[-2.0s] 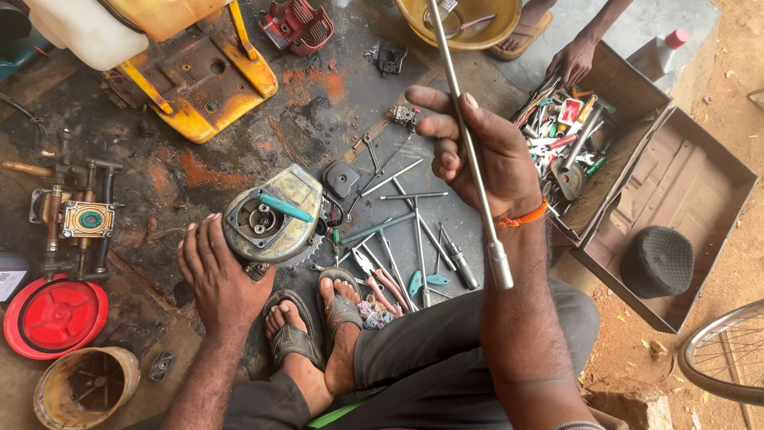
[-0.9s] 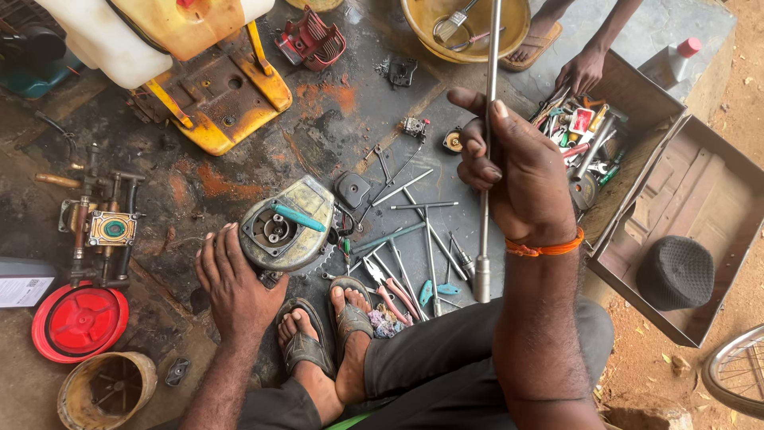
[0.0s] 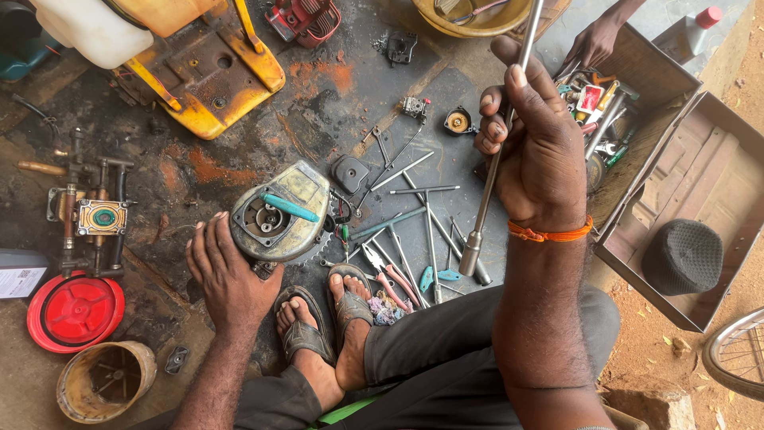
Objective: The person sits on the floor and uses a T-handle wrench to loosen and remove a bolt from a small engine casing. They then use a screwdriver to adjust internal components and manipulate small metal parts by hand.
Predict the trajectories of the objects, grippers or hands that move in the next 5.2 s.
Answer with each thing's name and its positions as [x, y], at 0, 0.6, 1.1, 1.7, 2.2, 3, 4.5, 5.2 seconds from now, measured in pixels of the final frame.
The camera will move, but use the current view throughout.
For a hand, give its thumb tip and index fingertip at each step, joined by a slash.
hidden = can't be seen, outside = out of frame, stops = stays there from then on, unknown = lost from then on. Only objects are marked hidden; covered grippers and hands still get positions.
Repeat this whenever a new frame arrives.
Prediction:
long T-handle socket wrench: [504, 125] [509, 118] [522, 106] [410, 180] [421, 199] [421, 199] [421, 199] [456, 189]
slim T-handle socket wrench: [431, 241] [431, 241] [431, 241] [431, 241] [431, 241] [437, 231] [416, 189] [451, 194]
right hand: [519, 73]/[501, 44] [537, 75]/[502, 49] [545, 72]/[508, 54] [447, 193]/[448, 191] [446, 199]/[450, 196] [432, 211]/[433, 210] [429, 170]/[424, 173] [476, 216]/[488, 204]

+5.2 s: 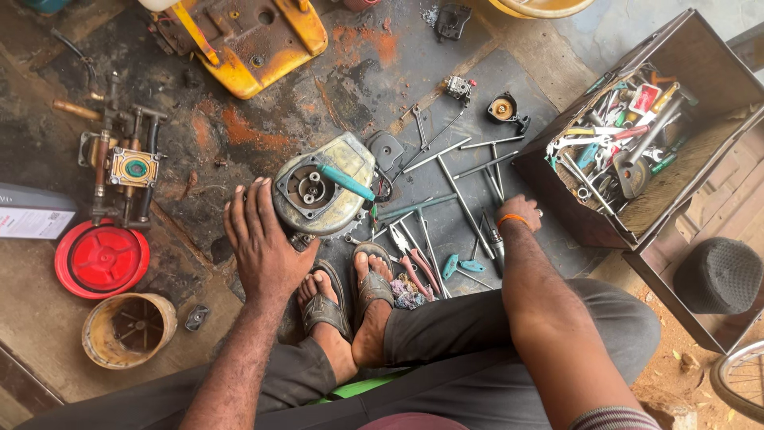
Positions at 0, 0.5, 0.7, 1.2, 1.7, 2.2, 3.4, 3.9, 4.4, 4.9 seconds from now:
long T-handle socket wrench: [499, 182] [492, 151] [525, 118] [663, 145] [654, 142] [654, 142] hidden hidden hidden hidden
slim T-handle socket wrench: [492, 185] [485, 153] [513, 119] [644, 136] hidden hidden hidden hidden hidden hidden
small engine with metal casing: [323, 186] [321, 186] [322, 189] [319, 191] [318, 190] [321, 188] [348, 197] [325, 202] [323, 208] [323, 196]
left hand: [317, 232]/[264, 183] [312, 231]/[263, 181] [313, 236]/[265, 183] [316, 235]/[265, 186] [313, 233]/[265, 186] [314, 239]/[267, 186] [337, 250]/[283, 199] [331, 238]/[269, 199] [327, 249]/[259, 212] [329, 238]/[268, 204]
right hand: [506, 211]/[520, 200] [494, 177]/[499, 174] [523, 149]/[531, 145] [626, 156]/[618, 154] [648, 136]/[634, 147] [654, 150]/[644, 154] [610, 170]/[621, 176] [596, 143]/[612, 135] [589, 129]/[599, 117] [602, 118]/[610, 112]

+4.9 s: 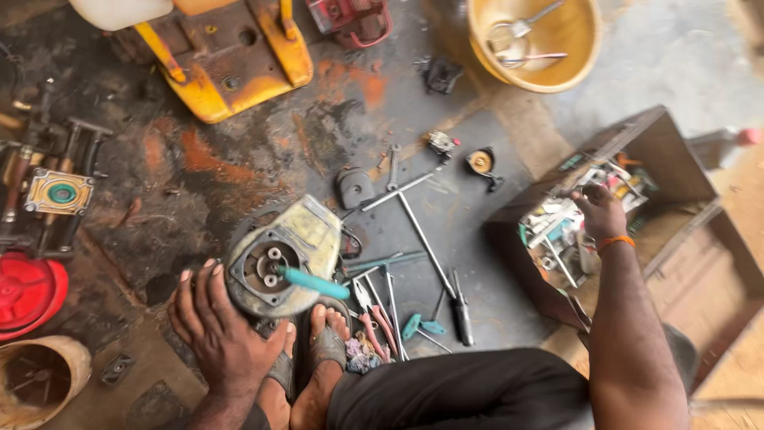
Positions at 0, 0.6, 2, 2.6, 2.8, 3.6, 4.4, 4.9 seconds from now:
small engine with metal casing: [284, 259] [276, 268] [262, 267] [265, 270] [266, 269] [274, 261] [282, 254] [259, 254]
T-handle wrench with dark crossbar: hidden [405, 344] [271, 260] [263, 254] [267, 251] [381, 315] hidden hidden
left hand: [286, 306]/[217, 270] [300, 299]/[222, 266] [324, 301]/[244, 268] [322, 303]/[244, 262] [320, 303]/[243, 263] [307, 295]/[222, 261] [290, 288]/[209, 249] [244, 282]/[229, 255]
right hand: [572, 189]/[580, 184] [397, 294]/[397, 264] [274, 268]/[284, 250] [267, 263]/[275, 254] [277, 262]/[271, 255] [395, 299]/[397, 277] [588, 202]/[600, 192] [431, 255]/[418, 238]

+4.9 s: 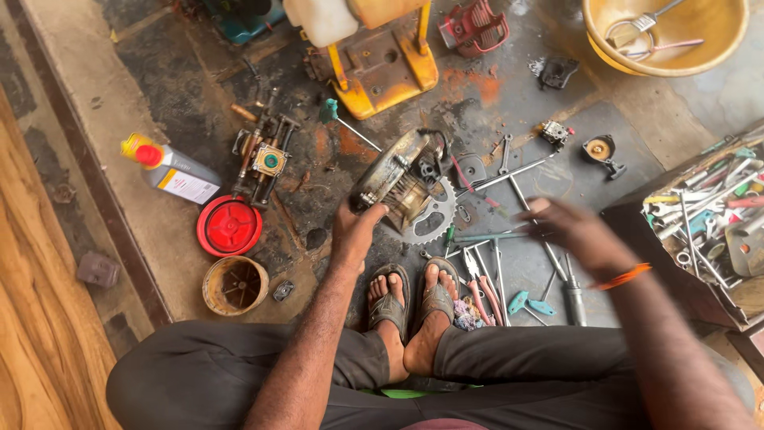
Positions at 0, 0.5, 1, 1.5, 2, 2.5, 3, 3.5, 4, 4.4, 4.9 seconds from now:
small engine with metal casing: [400, 179] [420, 182] [402, 195] [411, 197] [398, 199] [417, 209] [408, 210] stops
left hand: [382, 208]/[371, 193] [406, 225]/[397, 192] [407, 237]/[410, 222] [400, 226]/[378, 199] [360, 225]/[348, 203] [382, 230]/[388, 182] [367, 245]/[366, 179] [276, 245]/[288, 213] [278, 256]/[305, 226] [238, 238]/[278, 211] [204, 199]/[225, 163]
right hand: [543, 206]/[530, 200] [438, 216]/[441, 195] [411, 234]/[450, 201] [419, 240]/[451, 197] [413, 248]/[446, 198] [420, 248]/[450, 214] [449, 242]/[464, 201] [447, 385]/[462, 357] [422, 401]/[446, 364] [523, 310]/[525, 301] [508, 315]/[522, 306]

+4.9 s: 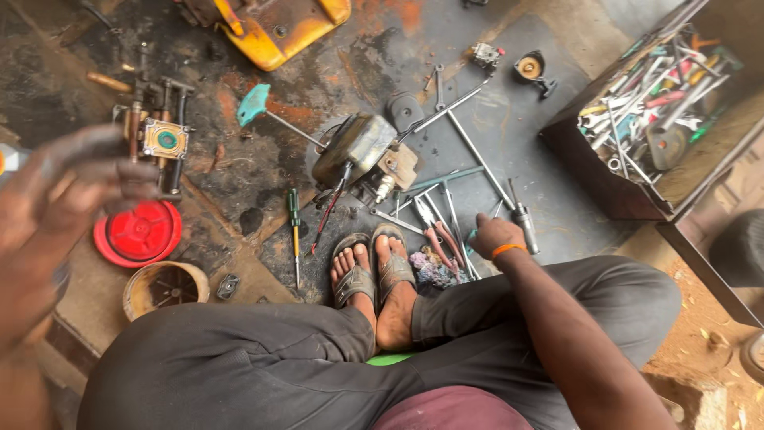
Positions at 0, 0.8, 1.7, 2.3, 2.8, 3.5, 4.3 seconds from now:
small engine with metal casing: [364, 158] [364, 158] [393, 142] [399, 145] [394, 144] [393, 140] [368, 131]
small teal T-handle hex key: [492, 227] [556, 180] [514, 208] [447, 171] [430, 158] hidden hidden
left hand: [97, 189]/[114, 137] [376, 144]/[360, 84] [391, 159]/[368, 86] [395, 150]/[393, 92] [398, 152]/[404, 95] [394, 162]/[396, 87] [385, 144]/[378, 55]
right hand: [473, 237]/[483, 226] [565, 170]/[530, 185] [490, 221]/[505, 196] [434, 182]/[445, 160] [426, 154]/[437, 144] [418, 156]/[431, 159] [360, 133]/[403, 126]

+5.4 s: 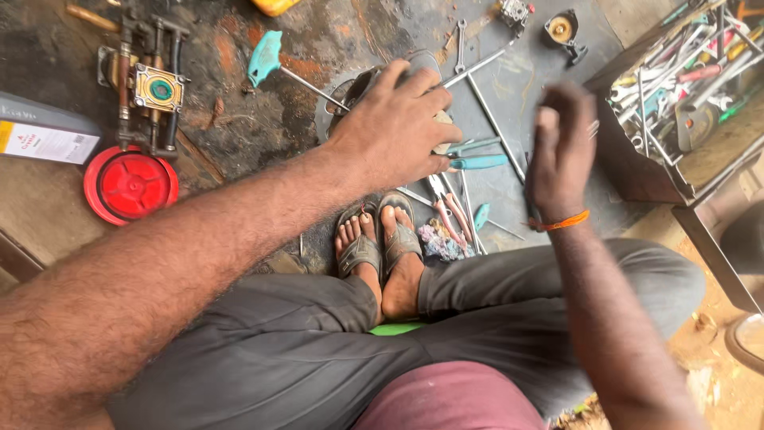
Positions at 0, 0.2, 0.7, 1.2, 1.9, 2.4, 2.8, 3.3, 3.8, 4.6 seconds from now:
small engine with metal casing: [400, 113] [396, 106] [382, 119] [390, 111] [384, 118] [381, 107] [372, 111] [358, 86] [358, 87] [368, 101]
small teal T-handle hex key: [479, 161] [479, 161] [479, 161] [479, 161] [459, 173] [450, 154] [422, 119] [387, 86] [386, 76] [357, 106]
pink-handled pliers: [448, 210] [447, 196] [471, 182] [497, 186] [584, 219] [468, 185] [454, 227] stops
left hand: [444, 171]/[448, 140] [436, 166]/[450, 136] [438, 170]/[450, 144] [430, 167]/[426, 160] [425, 165]/[428, 156] [425, 163]/[421, 147] [415, 143]/[411, 121] [400, 114]/[299, 37] [391, 128]/[304, 69] [391, 149]/[327, 60]
right hand: [526, 129]/[536, 110] [448, 205]/[458, 189] [461, 174]/[470, 161] [497, 218]/[543, 174] [490, 239]/[536, 181] [459, 189]/[475, 177] [500, 117]/[505, 94] [405, 42]/[434, 20] [407, 36]/[445, 13] [380, 80]/[363, 47]

